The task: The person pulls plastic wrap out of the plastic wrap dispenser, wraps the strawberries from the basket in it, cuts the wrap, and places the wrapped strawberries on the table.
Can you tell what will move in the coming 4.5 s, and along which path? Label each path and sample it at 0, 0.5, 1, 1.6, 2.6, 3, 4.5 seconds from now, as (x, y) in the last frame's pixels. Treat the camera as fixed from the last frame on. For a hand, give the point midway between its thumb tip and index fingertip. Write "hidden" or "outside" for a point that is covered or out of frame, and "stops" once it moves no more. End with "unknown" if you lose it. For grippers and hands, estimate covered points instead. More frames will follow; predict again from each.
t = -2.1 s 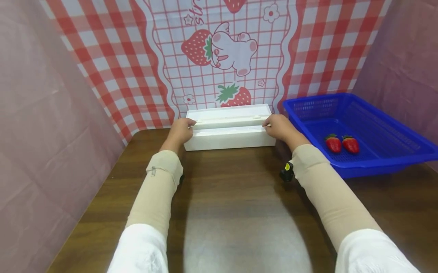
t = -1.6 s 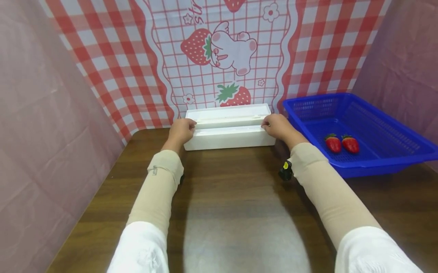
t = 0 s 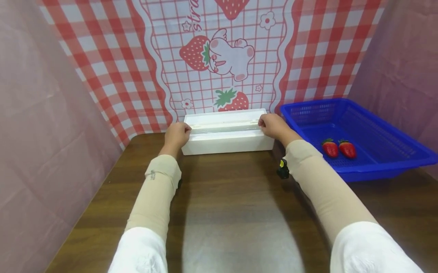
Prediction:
clear plastic wrap sheet: (224, 136) (225, 135) (225, 132) (225, 128) (224, 122) (225, 120) (223, 113)
left hand: (195, 130) (194, 128) (192, 124) (190, 120) (186, 113) (185, 110) (181, 95)
right hand: (265, 126) (265, 123) (269, 119) (269, 114) (268, 106) (269, 102) (271, 90)

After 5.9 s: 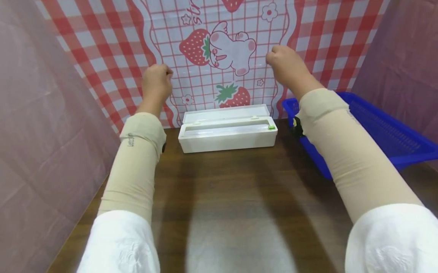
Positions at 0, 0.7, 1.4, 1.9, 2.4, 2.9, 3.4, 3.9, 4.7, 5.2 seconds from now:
clear plastic wrap sheet: (224, 100) (223, 95) (222, 92) (223, 89) (223, 88) (222, 91) (224, 111) (229, 151) (231, 174) (232, 175)
left hand: (176, 73) (171, 65) (169, 56) (167, 49) (163, 48) (157, 52) (154, 94) (166, 172) (185, 212) (188, 214)
right hand: (275, 64) (278, 54) (279, 44) (280, 38) (280, 32) (281, 39) (294, 86) (300, 162) (290, 206) (288, 207)

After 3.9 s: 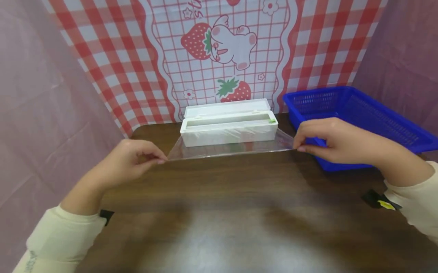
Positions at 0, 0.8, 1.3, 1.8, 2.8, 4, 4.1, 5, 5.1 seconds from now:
clear plastic wrap sheet: (230, 143) (232, 167) (233, 167) (232, 167) (235, 167) stops
left hand: (169, 163) (187, 203) (191, 205) (193, 208) (207, 196) (226, 198) (228, 197) (233, 198) (233, 198)
right hand: (299, 153) (290, 197) (288, 198) (290, 201) (310, 151) (332, 121) (332, 124) (333, 134) (333, 134)

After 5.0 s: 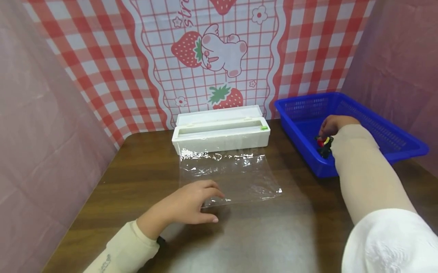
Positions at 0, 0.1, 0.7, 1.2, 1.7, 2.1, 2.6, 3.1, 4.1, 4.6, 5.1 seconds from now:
red strawberry with yellowish top: (321, 142) (321, 142) (322, 140) (325, 129) (323, 124) (325, 126) (313, 135) (290, 148) (233, 177) (227, 184) (226, 185)
right hand: (324, 139) (324, 140) (322, 138) (321, 127) (318, 119) (317, 122) (306, 134) (283, 149) (233, 179) (228, 185) (227, 186)

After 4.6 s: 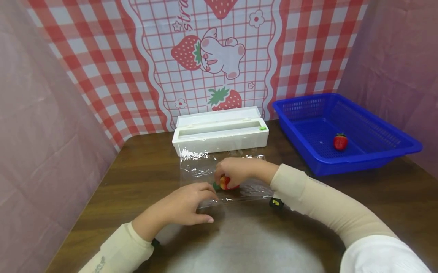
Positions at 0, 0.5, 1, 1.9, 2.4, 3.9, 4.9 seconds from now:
clear plastic wrap sheet: (212, 171) (212, 171) (212, 171) (225, 174) (225, 172) stops
left hand: (220, 209) (220, 209) (217, 205) (190, 208) (187, 202) (188, 190) (185, 195)
right hand: (228, 184) (226, 186) (233, 181) (283, 195) (281, 188) (274, 176) (277, 177)

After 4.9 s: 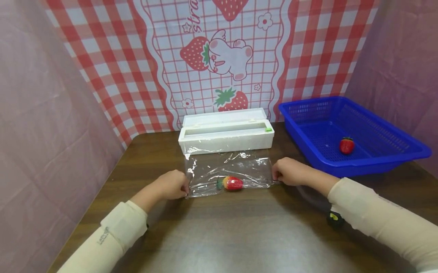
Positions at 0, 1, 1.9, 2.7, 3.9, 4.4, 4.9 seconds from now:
clear plastic wrap sheet: (229, 170) (229, 163) (229, 162) (230, 160) (230, 159) (229, 155) (228, 155)
red strawberry with yellowish top: (232, 184) (233, 183) (233, 182) (232, 176) (230, 168) (229, 161) (228, 158)
left hand: (191, 193) (230, 184) (232, 183) (230, 172) (230, 166) (228, 158) (227, 154)
right hand: (282, 178) (245, 185) (245, 181) (240, 171) (240, 165) (238, 155) (236, 155)

